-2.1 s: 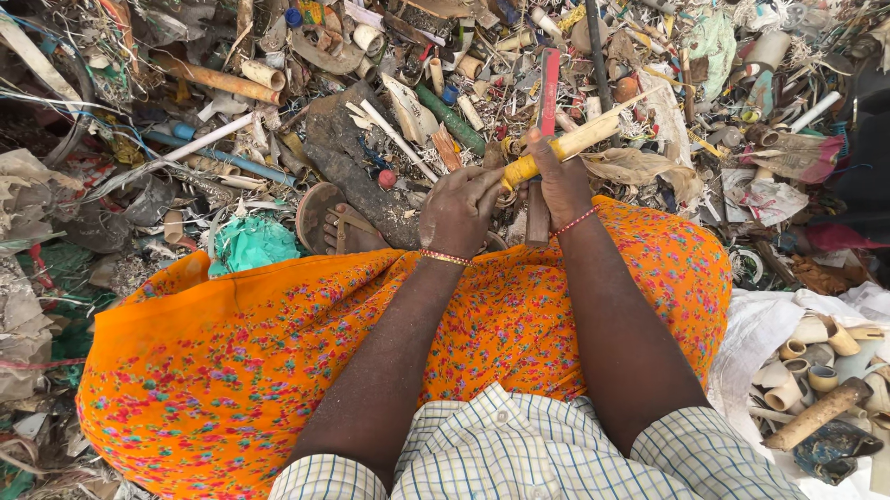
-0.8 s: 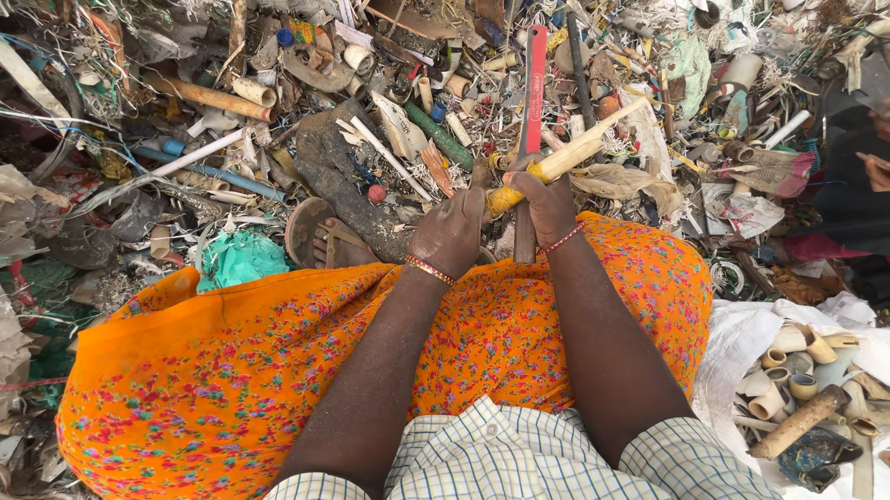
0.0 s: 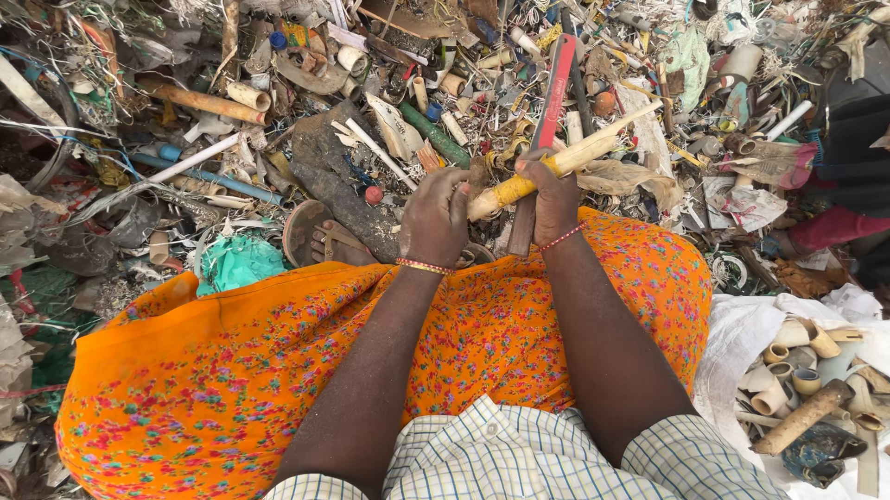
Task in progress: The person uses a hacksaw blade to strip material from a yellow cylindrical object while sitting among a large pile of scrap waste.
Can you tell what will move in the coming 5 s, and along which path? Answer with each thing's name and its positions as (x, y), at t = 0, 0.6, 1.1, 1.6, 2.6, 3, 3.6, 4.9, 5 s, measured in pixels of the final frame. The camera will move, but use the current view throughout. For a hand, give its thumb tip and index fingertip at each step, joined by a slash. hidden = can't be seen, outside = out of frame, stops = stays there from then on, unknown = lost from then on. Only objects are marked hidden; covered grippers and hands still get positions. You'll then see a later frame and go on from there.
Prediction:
red hacksaw blade with handle: (544, 139) (523, 152) (534, 138) (508, 142) (494, 160) (494, 158) (484, 166) stops
broken cream pipe with yellow wrapping: (556, 165) (538, 157) (538, 154) (502, 181) (519, 168) (506, 173) (507, 181) (516, 166) (519, 186)
left hand: (465, 186)/(465, 175) (480, 206)/(474, 196) (480, 204)/(468, 202) (461, 209)/(453, 214) (472, 206)/(461, 204) (462, 200)/(454, 194) (455, 201)/(442, 200) stops
right hand: (523, 166)/(531, 164) (506, 164)/(506, 165) (506, 161)/(506, 166) (463, 195)/(480, 189) (468, 179)/(466, 184) (463, 185)/(463, 178) (459, 190)/(459, 186) (470, 195)/(471, 188) (465, 206)/(471, 196)

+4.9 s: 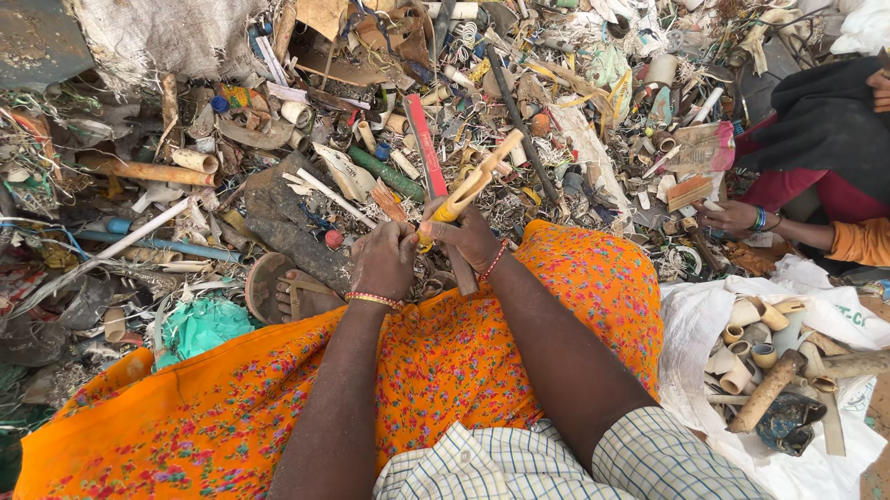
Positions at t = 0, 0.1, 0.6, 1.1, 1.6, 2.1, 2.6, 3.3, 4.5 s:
red hacksaw blade with handle: (438, 192) (434, 193) (464, 176) (468, 184) (449, 191) (440, 187) (434, 184) (479, 171) (457, 184)
broken cream pipe with yellow wrapping: (463, 194) (469, 213) (473, 201) (491, 187) (462, 190) (451, 197) (446, 198) (497, 180) (451, 181)
left hand: (414, 237)/(407, 236) (415, 240)/(407, 238) (444, 247)/(439, 246) (393, 229)/(388, 209) (424, 237)/(423, 234) (422, 241)/(406, 242) (417, 243)/(403, 245) (390, 226)/(382, 248) (420, 224)/(415, 222)
right hand: (424, 229)/(425, 222) (421, 240)/(425, 229) (433, 206)/(440, 204) (463, 175)/(455, 196) (432, 205)/(434, 217) (423, 227)/(432, 223) (416, 230)/(426, 221) (470, 188)/(463, 187) (434, 207)/(436, 208)

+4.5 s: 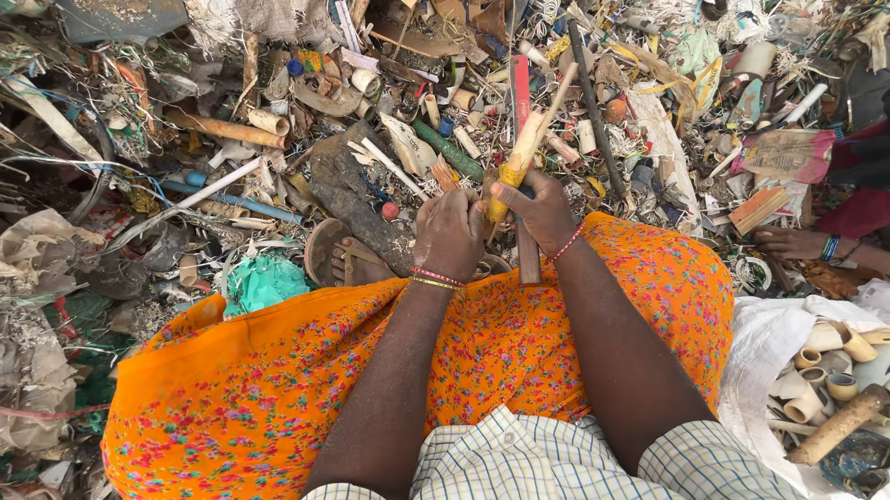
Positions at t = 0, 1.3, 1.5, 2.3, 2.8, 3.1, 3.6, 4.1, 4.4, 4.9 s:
red hacksaw blade with handle: (524, 164) (494, 170) (506, 170) (487, 181) (496, 176) (488, 178) (534, 165) (545, 170) (502, 164) (503, 174)
broken cream pipe with yellow wrapping: (519, 160) (460, 195) (505, 191) (499, 210) (495, 198) (496, 206) (523, 191) (484, 175) (475, 176) (487, 188)
left hand: (482, 201)/(475, 199) (457, 212)/(453, 220) (485, 215)/(470, 217) (487, 242)/(483, 252) (488, 238)/(482, 239) (492, 242)/(489, 251) (481, 197)/(485, 216) (485, 206)/(473, 203) (458, 194)/(475, 203) (482, 210)/(482, 192)
right hand: (497, 186)/(497, 186) (475, 219)/(477, 188) (469, 196)/(486, 199) (475, 219)/(487, 220) (469, 205)/(487, 213) (479, 211)/(492, 222) (532, 164)/(527, 198) (530, 165)/(555, 132) (511, 183)/(502, 159) (505, 188)/(505, 155)

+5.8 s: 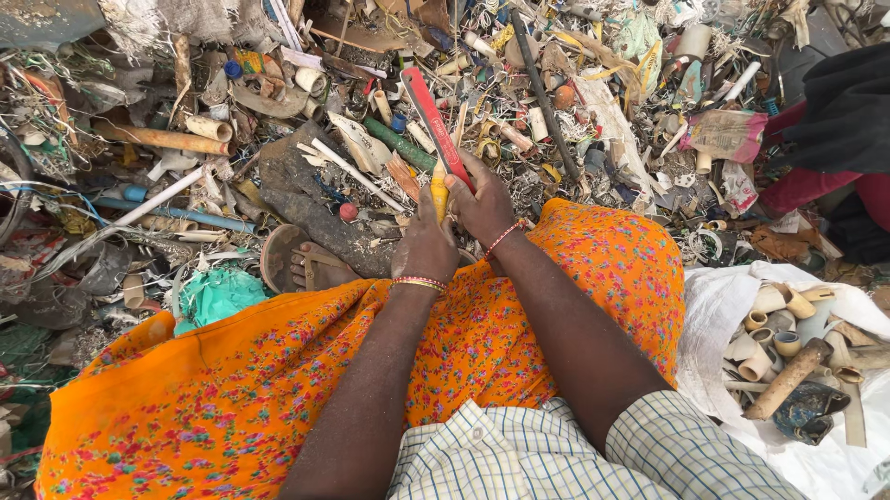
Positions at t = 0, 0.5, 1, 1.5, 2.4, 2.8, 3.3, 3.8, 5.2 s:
red hacksaw blade with handle: (458, 169) (453, 163) (446, 178) (440, 174) (452, 173) (454, 180) (469, 167) (444, 180) (440, 188)
broken cream pipe with yellow wrapping: (439, 187) (439, 191) (429, 201) (428, 200) (434, 183) (435, 179) (439, 178) (432, 191) (419, 185)
left hand: (448, 219)/(416, 184) (443, 218)/(430, 194) (445, 233)/(438, 213) (448, 233)/(441, 204) (439, 219)/(418, 183) (437, 218)/(410, 184) (447, 216)/(445, 206) (449, 231)/(437, 206) (427, 222)/(406, 204)
right hand: (449, 180)/(456, 150) (451, 175)/(463, 152) (438, 189)/(452, 197) (435, 188)/(445, 192) (445, 180)/(440, 194) (445, 182)/(442, 200) (472, 161)/(459, 183) (431, 198)/(453, 196) (431, 195)/(431, 213)

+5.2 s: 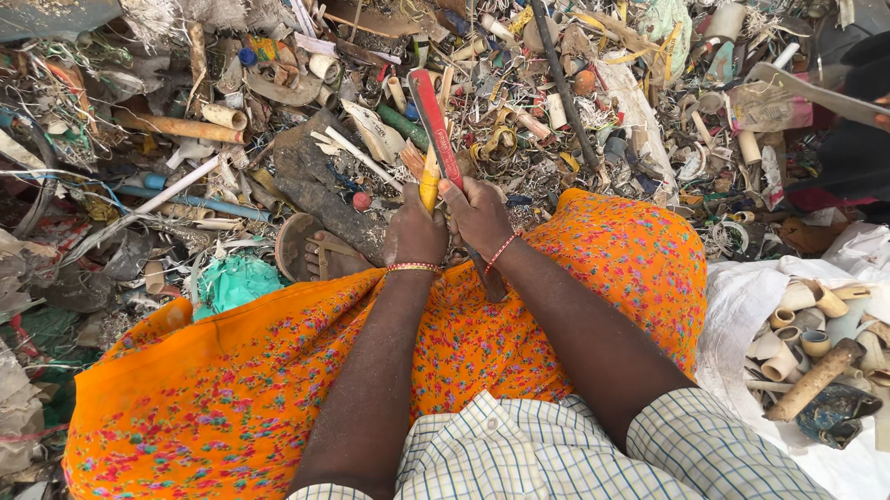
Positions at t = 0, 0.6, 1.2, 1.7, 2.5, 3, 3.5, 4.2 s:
red hacksaw blade with handle: (452, 176) (451, 185) (449, 166) (454, 172) (457, 168) (458, 183) (458, 187) (480, 194)
left hand: (439, 212)/(418, 193) (423, 210)/(408, 196) (451, 208)/(425, 200) (460, 226)/(461, 210) (463, 226)/(459, 208) (446, 222)/(426, 197) (431, 218)/(417, 208) (456, 232)/(437, 204)
right hand: (443, 184)/(443, 202) (441, 182)/(442, 207) (460, 170)/(459, 191) (446, 185)/(460, 178) (455, 176)/(454, 186) (452, 182)/(448, 202) (451, 183)/(452, 206) (484, 179)/(479, 197)

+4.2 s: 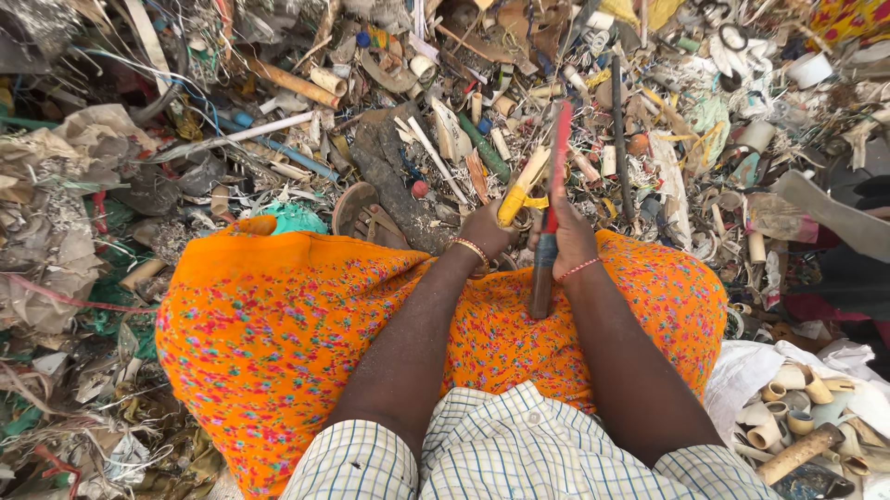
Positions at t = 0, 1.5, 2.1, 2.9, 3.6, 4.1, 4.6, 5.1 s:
red hacksaw blade with handle: (552, 206) (595, 289) (594, 273) (581, 271) (597, 224) (585, 209) (597, 206) (598, 204)
broken cream pipe with yellow wrapping: (521, 189) (603, 289) (594, 279) (551, 265) (572, 207) stops
left hand: (518, 234)/(506, 206) (576, 261)/(588, 245) (567, 229)/(561, 229) (565, 222)/(561, 215) (537, 202)/(519, 205) (551, 205)/(529, 201) (551, 208)/(535, 197) (548, 202)/(539, 206)
right hand: (561, 193)/(549, 208) (614, 262)/(565, 283) (595, 256)/(572, 268) (581, 244)/(567, 252) (610, 224)/(578, 212) (577, 201)/(565, 209) (568, 205)/(575, 201) (572, 207)/(577, 204)

